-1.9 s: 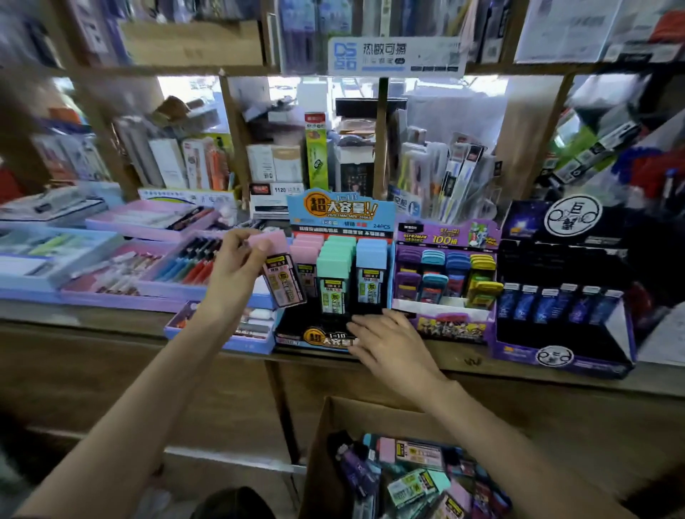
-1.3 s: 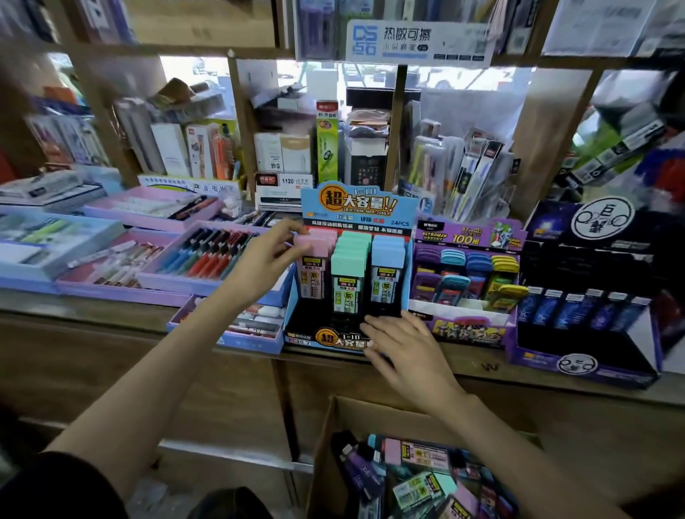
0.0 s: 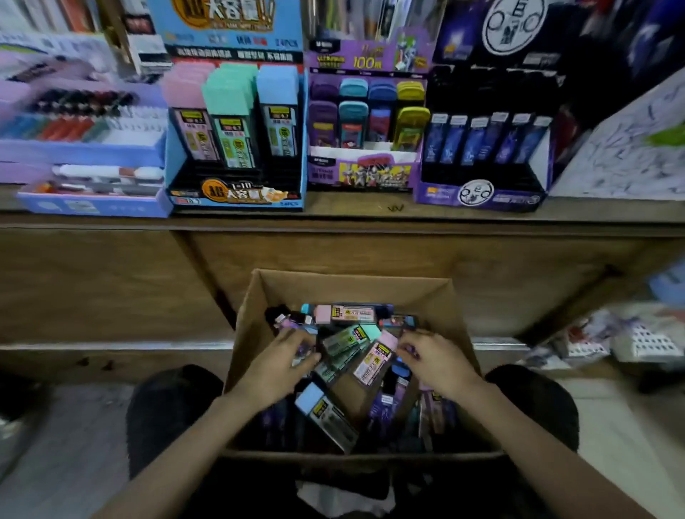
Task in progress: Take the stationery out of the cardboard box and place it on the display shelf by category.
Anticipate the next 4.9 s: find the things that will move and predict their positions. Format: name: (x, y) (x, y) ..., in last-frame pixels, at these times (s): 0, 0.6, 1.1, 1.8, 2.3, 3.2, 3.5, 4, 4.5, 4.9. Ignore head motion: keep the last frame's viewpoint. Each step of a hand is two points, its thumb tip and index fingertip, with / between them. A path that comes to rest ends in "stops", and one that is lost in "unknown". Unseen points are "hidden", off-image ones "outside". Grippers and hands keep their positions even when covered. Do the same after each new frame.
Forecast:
pink pencil lead case: hidden hidden hidden hidden (406, 398) (396, 420) (402, 399) (457, 239) (393, 126) (194, 80)
pink pencil lead case: hidden hidden hidden (398, 382) (389, 404) (375, 399) (359, 369) (335, 252) (264, 148) (119, 150)
purple lead tube with black cap: hidden hidden hidden hidden hidden (357, 429) (352, 411) (319, 292) (245, 196) (107, 194)
left hand: (318, 352)/(315, 343) (444, 411)/(456, 389) (404, 426)/(423, 401) (434, 436)/(429, 423) (377, 384)/(363, 367) (378, 391)/(364, 380) (362, 363)/(360, 354) (339, 245)/(338, 222) (267, 145)/(263, 112) (120, 144)/(112, 112)
right hand: (396, 347)/(397, 347) (465, 368)/(460, 354) (468, 370)/(462, 355) (468, 372)/(464, 358) (433, 374)/(428, 362) (390, 394)/(398, 387) (398, 377)/(406, 367) (470, 212)/(465, 206) (407, 90)/(405, 81) (212, 55)/(215, 42)

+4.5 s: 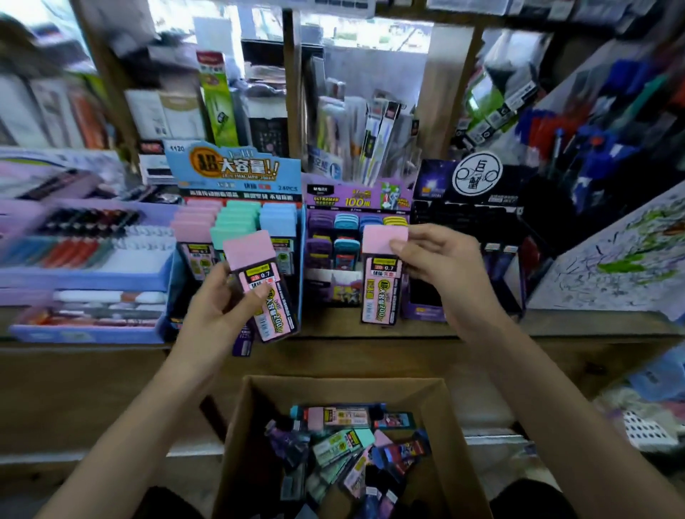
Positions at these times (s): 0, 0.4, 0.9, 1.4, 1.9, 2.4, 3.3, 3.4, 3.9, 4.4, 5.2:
pink pencil lead case: (381, 275) (202, 233) (183, 250) (180, 251) (172, 270) hidden hidden hidden hidden hidden hidden
pink pencil lead case: (262, 287) (130, 293) (137, 304) (142, 301) (157, 297) (194, 239) (186, 265) stops
purple lead tube with black cap: (243, 337) (112, 342) (116, 353) (118, 350) (127, 349) (110, 337) (169, 325) (198, 321) (469, 254) (488, 259) (469, 257)
left hand: (266, 288)/(263, 258) (124, 292)/(120, 260) (124, 304)/(118, 275) (129, 300)/(123, 271) (140, 291)/(140, 263) (100, 303)/(104, 287) (158, 293)/(164, 285) (193, 290)/(200, 281) (386, 294)/(384, 278) (412, 290)/(396, 276) (370, 380)/(367, 359)
right hand: (391, 241)/(390, 237) (219, 208)/(223, 201) (185, 229)/(188, 218) (180, 229)/(180, 216) (134, 239)/(140, 225) (180, 208)/(180, 202) (173, 255)/(173, 256) (197, 270)/(192, 273) (499, 215)/(494, 214) (498, 230)/(489, 224) (479, 295)/(475, 294)

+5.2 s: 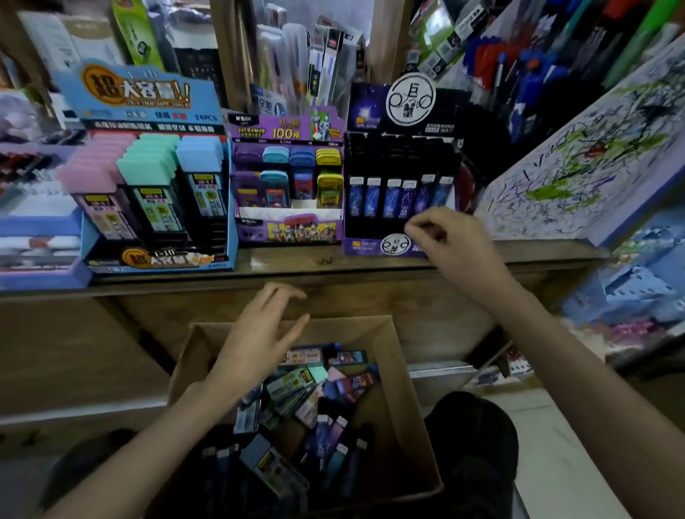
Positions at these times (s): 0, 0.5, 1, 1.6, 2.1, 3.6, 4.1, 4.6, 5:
pink pencil lead case: (300, 356) (295, 361) (309, 394) (295, 424) (278, 416) (255, 431) (274, 391) (231, 344) (166, 300)
teal Ultraman lead case: (347, 357) (347, 357) (342, 366) (337, 377) (338, 385) (333, 395) (307, 376) (270, 338) (264, 236)
blue Ultraman lead case: hidden hidden hidden hidden hidden hidden (286, 379) (247, 359) (193, 306)
blue lead tube with black cap: hidden hidden hidden hidden (300, 398) (265, 377) (273, 336) (237, 278) (162, 226)
left hand: (306, 316)/(304, 297) (295, 380)/(292, 356) (306, 419)/(309, 389) (304, 425)/(291, 401) (286, 417)/(276, 406) (265, 414)/(266, 404) (298, 383)/(291, 361) (259, 342)/(252, 313) (190, 286)/(185, 268)
right hand: (408, 226)/(406, 226) (351, 375)/(348, 365) (326, 365)/(330, 364) (330, 384)/(333, 362) (339, 399)/(347, 391) (338, 410)/(346, 396) (308, 396)/(310, 371) (279, 307)/(267, 313) (277, 217)/(280, 217)

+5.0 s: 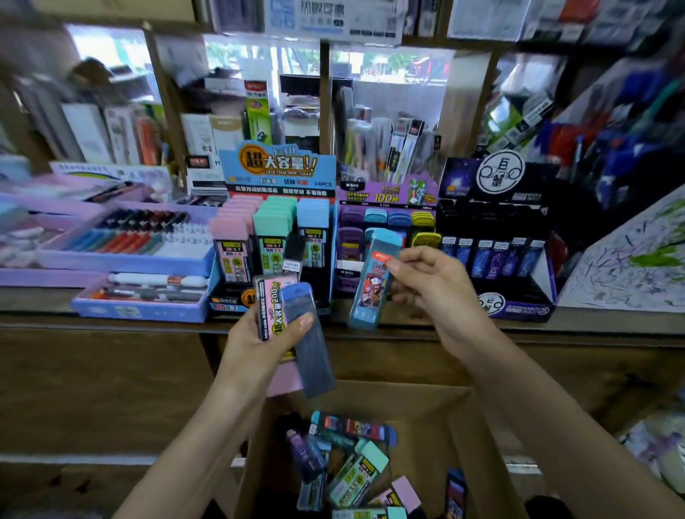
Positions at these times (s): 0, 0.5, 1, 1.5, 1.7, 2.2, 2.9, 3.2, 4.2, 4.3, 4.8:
pink pencil lead case: (277, 334) (272, 328) (272, 328) (303, 319) (332, 312) (386, 304) (321, 307) (319, 309) (321, 278) (323, 280) (353, 277)
teal Ultraman lead case: (375, 279) (381, 229) (373, 244) stops
blue Ultraman lead case: (307, 340) (303, 334) (303, 335) (330, 321) (368, 308) (459, 305) (406, 221) (401, 223) (398, 240) stops
blue lead tube with black cap: (291, 264) (284, 258) (285, 258) (315, 251) (343, 245) (405, 238) (332, 239) (328, 240) (332, 206) (336, 207) (374, 211)
left hand: (307, 320)/(303, 303) (304, 313)/(295, 296) (303, 314)/(297, 292) (330, 296)/(330, 284) (343, 278)/(350, 276) (396, 275)/(399, 272) (327, 275)/(332, 272) (326, 276)/(332, 275) (328, 246)/(332, 243) (331, 248)/(335, 245) (367, 246)/(370, 244)
right hand: (389, 263)/(392, 263) (392, 218)/(395, 217) (381, 240)/(389, 244) (330, 321)/(333, 318) (367, 308)/(374, 307) (465, 285)/(456, 301) (405, 221)/(412, 211) (405, 221)/(407, 211) (400, 220)/(405, 205) (400, 222)/(406, 203) (380, 207)/(374, 216)

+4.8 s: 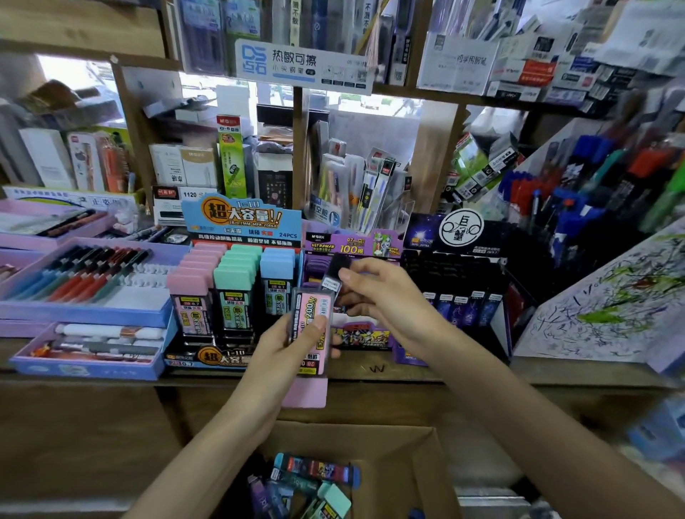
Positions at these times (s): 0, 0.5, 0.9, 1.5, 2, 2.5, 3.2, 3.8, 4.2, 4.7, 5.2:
pink pencil lead case: (309, 348) (363, 347) (384, 353) (383, 352) (378, 355) (377, 336) (290, 310) (186, 304) (189, 310) stops
blue lead tube with black cap: (331, 285) (484, 277) (487, 300) (490, 303) (485, 310) (491, 313) hidden hidden hidden hidden hidden
left hand: (323, 318)/(329, 310) (383, 322)/(384, 316) (407, 327)/(406, 325) (402, 328)/(405, 323) (397, 331)/(400, 326) (385, 313)/(386, 302) (264, 342)/(260, 330) (167, 373)/(148, 364) (158, 382)/(153, 359) (223, 459)/(229, 438) (274, 492)/(256, 504)
right hand: (340, 273)/(335, 279) (498, 252)/(500, 250) (494, 281)/(491, 273) (493, 284)/(495, 278) (490, 294)/(486, 287) (424, 336)/(422, 333) (306, 275)/(307, 273) (180, 277)/(182, 268) (195, 296)/(192, 278) (265, 366)/(260, 362) (343, 492)/(348, 497)

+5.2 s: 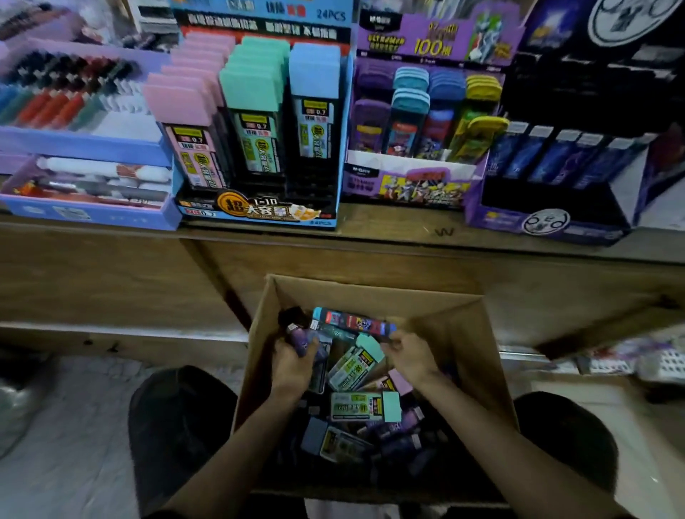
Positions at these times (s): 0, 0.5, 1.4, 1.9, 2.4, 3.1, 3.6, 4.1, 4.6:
teal Ultraman lead case: (338, 319) (333, 320) (343, 331) (355, 322) (355, 329) (393, 312) (387, 263) (349, 209) (342, 201)
blue Ultraman lead case: (369, 326) (354, 331) (352, 346) (368, 341) (373, 359) (458, 350) (483, 293) (486, 144) (457, 98)
bunch of black-capped lead tubes: (296, 334) (299, 334) (299, 341) (316, 334) (326, 326) (353, 305) (336, 257) (297, 214) (286, 205)
left hand: (315, 340)/(299, 347) (314, 340)/(304, 343) (311, 355)/(305, 346) (339, 336)/(326, 330) (353, 328)/(343, 324) (390, 307)/(379, 302) (376, 252)/(364, 242) (333, 198)/(320, 192) (329, 189)/(315, 180)
right hand: (381, 344)/(385, 348) (336, 342)/(356, 314) (343, 366)/(350, 347) (351, 355)/(353, 337) (351, 370)/(350, 347) (435, 312)/(415, 308) (466, 299)/(458, 261) (496, 153)/(482, 141) (455, 90)/(474, 53)

